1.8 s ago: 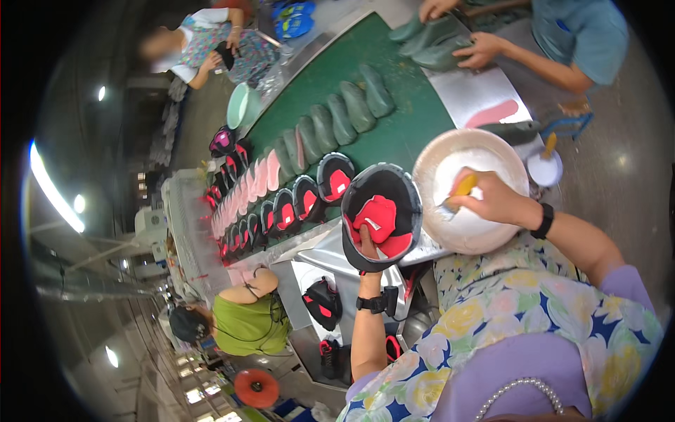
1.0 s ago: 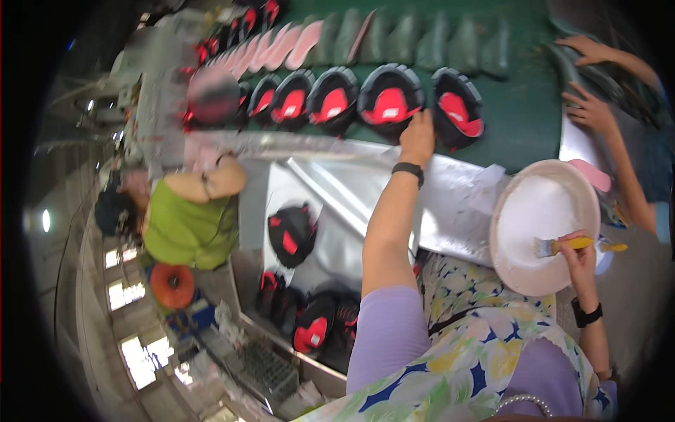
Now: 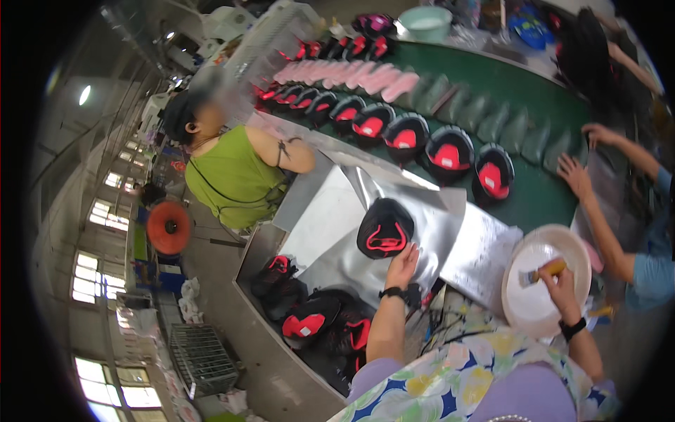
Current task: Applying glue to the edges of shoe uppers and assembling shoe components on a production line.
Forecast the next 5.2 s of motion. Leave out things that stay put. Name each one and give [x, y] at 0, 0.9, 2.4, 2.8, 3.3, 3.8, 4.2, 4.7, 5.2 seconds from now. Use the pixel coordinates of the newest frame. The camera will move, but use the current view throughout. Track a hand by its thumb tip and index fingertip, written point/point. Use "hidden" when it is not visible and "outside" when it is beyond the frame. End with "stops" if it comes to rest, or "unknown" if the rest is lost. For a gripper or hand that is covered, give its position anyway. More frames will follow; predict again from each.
yellow-handled glue brush: [542, 272] [552, 264] [532, 268] [554, 286] [602, 285] [599, 290] [591, 300] [614, 301] [592, 295]
black shoe upper with red lining: [385, 229] [394, 218] [418, 219] [481, 243] [570, 290] [582, 281] [595, 272] [557, 300] [562, 298]
left hand: [406, 246]/[407, 242] [374, 222]/[385, 210] [394, 208]/[392, 189] [448, 230]/[461, 206] [561, 253]/[565, 237] [557, 255]/[564, 233] [568, 251]/[573, 232] [540, 291]/[542, 283] [547, 273]/[545, 274]
right hand: [542, 272]/[545, 270] [549, 262]/[552, 262] [529, 274]/[533, 271] [548, 293]/[551, 286] [598, 290]/[601, 285] [598, 288]/[599, 289] [595, 296]/[589, 296] [610, 308]/[613, 302] [588, 304]/[590, 296]

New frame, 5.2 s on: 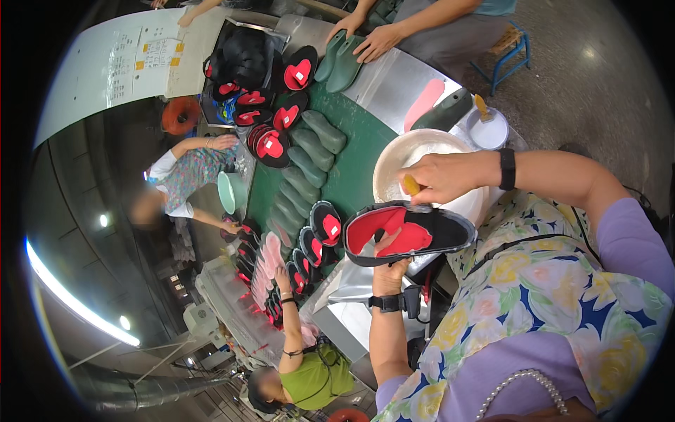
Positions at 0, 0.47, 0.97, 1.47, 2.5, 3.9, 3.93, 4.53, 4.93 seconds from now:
yellow-handled glue brush: [412, 189] [407, 195] [415, 178] [419, 170] [416, 180] [424, 169] [427, 171] [444, 172] [447, 174]
black shoe upper with red lining: [407, 233] [401, 249] [386, 261] [414, 225] [363, 202] [339, 212] [338, 209] stops
left hand: [387, 238]/[396, 228] [381, 247]/[379, 235] [385, 264]/[385, 253] [400, 222]/[398, 209] [361, 231]/[332, 228] [344, 228]/[337, 224] [344, 224]/[335, 221] [371, 219]/[366, 215] [371, 254]/[367, 253]
right hand: [418, 202]/[415, 189] [408, 209]/[404, 198] [428, 184]/[422, 180] [424, 182]/[422, 170] [406, 182]/[412, 175] [422, 171]/[425, 163] [426, 173]/[429, 165] [442, 174]/[444, 168] [444, 175]/[447, 170]

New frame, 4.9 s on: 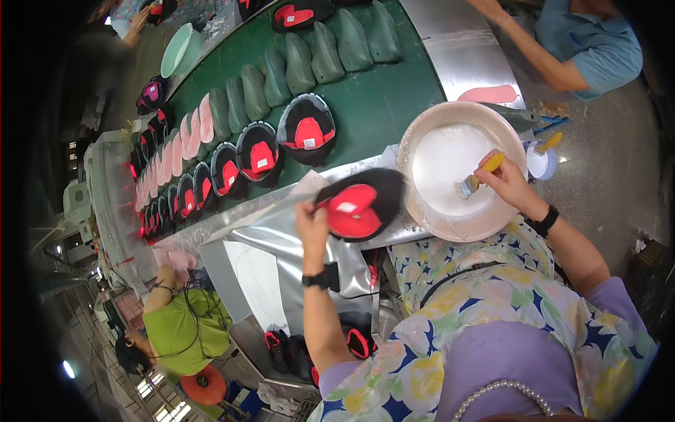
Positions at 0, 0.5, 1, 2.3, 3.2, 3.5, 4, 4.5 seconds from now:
yellow-handled glue brush: [481, 174] [477, 157] [442, 189] [494, 173] [498, 177] [479, 152] [481, 143] [520, 158]
black shoe upper with red lining: [359, 206] [348, 240] [349, 237] [510, 191] [486, 227] [487, 219] [431, 221] [455, 200]
left hand: [319, 209]/[313, 206] [361, 259]/[360, 243] [337, 255]/[342, 231] [419, 206]/[404, 180] [446, 219]/[442, 196] [437, 210]/[431, 191] [385, 205]/[381, 185] [415, 178]/[409, 156]
right hand: [479, 174]/[482, 171] [474, 156]/[477, 154] [446, 196]/[445, 189] [494, 176]/[494, 162] [495, 192]/[492, 178] [481, 171]/[477, 155] [484, 156]/[484, 149] [523, 169]/[516, 156]

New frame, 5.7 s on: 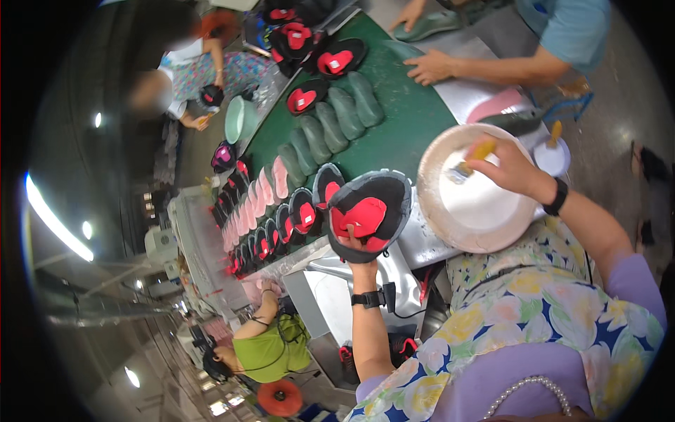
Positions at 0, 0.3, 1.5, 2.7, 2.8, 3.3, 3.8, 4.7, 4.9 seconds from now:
yellow-handled glue brush: [471, 160] [492, 182] [458, 194] [484, 194] [494, 189] [460, 187] [470, 170] [479, 187] [476, 193]
black shoe upper with red lining: [369, 214] [361, 174] [350, 177] stops
black shoe upper with red lining: hidden hidden [389, 377] [397, 264] [399, 266] [387, 265] [403, 249] [411, 206] [403, 207]
left hand: [361, 229]/[345, 219] [369, 192]/[346, 185] [402, 375]/[395, 390] [386, 275]/[376, 264] [391, 275]/[380, 259] [377, 269]/[371, 255] [365, 247]/[367, 231] [424, 218]/[428, 201] [412, 212]/[417, 194]
right hand: [470, 168]/[471, 161] [494, 184]/[496, 179] [460, 191]/[461, 186] [484, 194]/[487, 187] [491, 189]/[495, 183] [459, 189]/[464, 184] [471, 181]/[472, 171] [472, 187]/[479, 186] [472, 194]/[477, 190]

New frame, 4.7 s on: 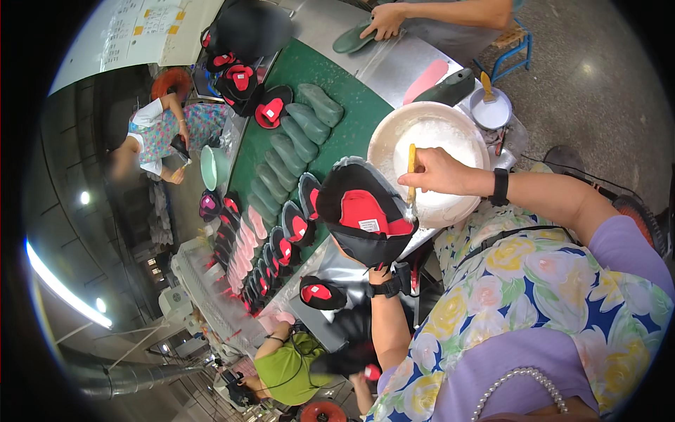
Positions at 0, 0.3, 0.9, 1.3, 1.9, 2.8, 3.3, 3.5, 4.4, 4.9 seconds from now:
yellow-handled glue brush: [411, 178] [405, 185] [393, 213] [394, 194] [397, 157] [399, 168] [408, 170] [408, 183] [452, 155] [445, 146]
black shoe upper with red lining: [365, 212] [356, 215] [415, 232] [405, 220] [390, 234] [394, 221] [367, 213] [363, 212] [325, 188] [326, 185]
left hand: [380, 219]/[381, 202] [366, 217]/[368, 199] [408, 226]/[409, 207] [404, 218]/[413, 204] [367, 237]/[375, 224] [356, 226]/[362, 212] [362, 223]/[368, 212] [360, 218]/[367, 209] [336, 199]/[337, 192] [337, 250]/[316, 256]
right hand: [403, 181]/[413, 176] [400, 188]/[408, 182] [393, 221]/[389, 215] [394, 205]/[392, 196] [401, 174]/[402, 164] [404, 180]/[401, 170] [401, 174]/[409, 165] [402, 191]/[409, 180] [447, 153]/[453, 148] [439, 140]/[444, 137]

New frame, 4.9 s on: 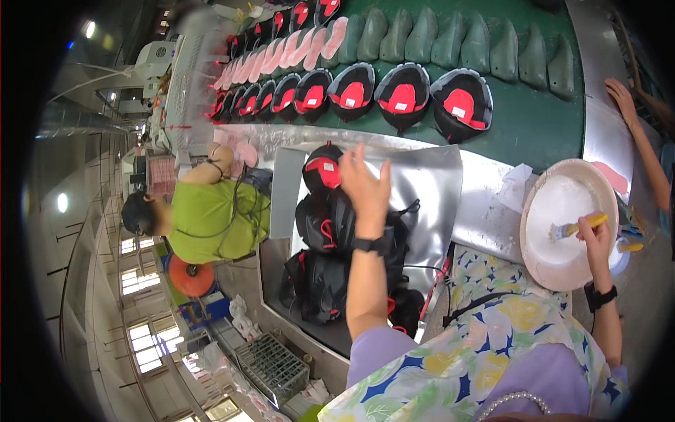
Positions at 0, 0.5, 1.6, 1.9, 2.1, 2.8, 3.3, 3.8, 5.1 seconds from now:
yellow-handled glue brush: [577, 227] [567, 229] [571, 235] [573, 211] [547, 211] [610, 217] [607, 226] [612, 238] [574, 202]
black shoe upper with red lining: [320, 223] [320, 223] [320, 223] [319, 225] [305, 218] [492, 204] [528, 188] [511, 169] [470, 204]
stack of black shoe uppers: [374, 232] [368, 237] [380, 193] [390, 201] [390, 201] hidden hidden hidden hidden
left hand: [391, 169]/[361, 149] [386, 244]/[370, 220] [406, 211]/[410, 201] [321, 222]/[317, 205] [333, 233]/[326, 213] [513, 202]/[514, 170] [559, 204]/[542, 170] [533, 181]/[533, 152] [487, 191]/[485, 184]
right hand: [581, 219]/[582, 221] [568, 226]/[571, 226] [570, 232]/[572, 233] [569, 212]/[573, 212] [543, 216]/[547, 212] [609, 225]/[609, 215] [609, 226]/[606, 221] [614, 241]/[609, 234] [569, 207]/[573, 201]

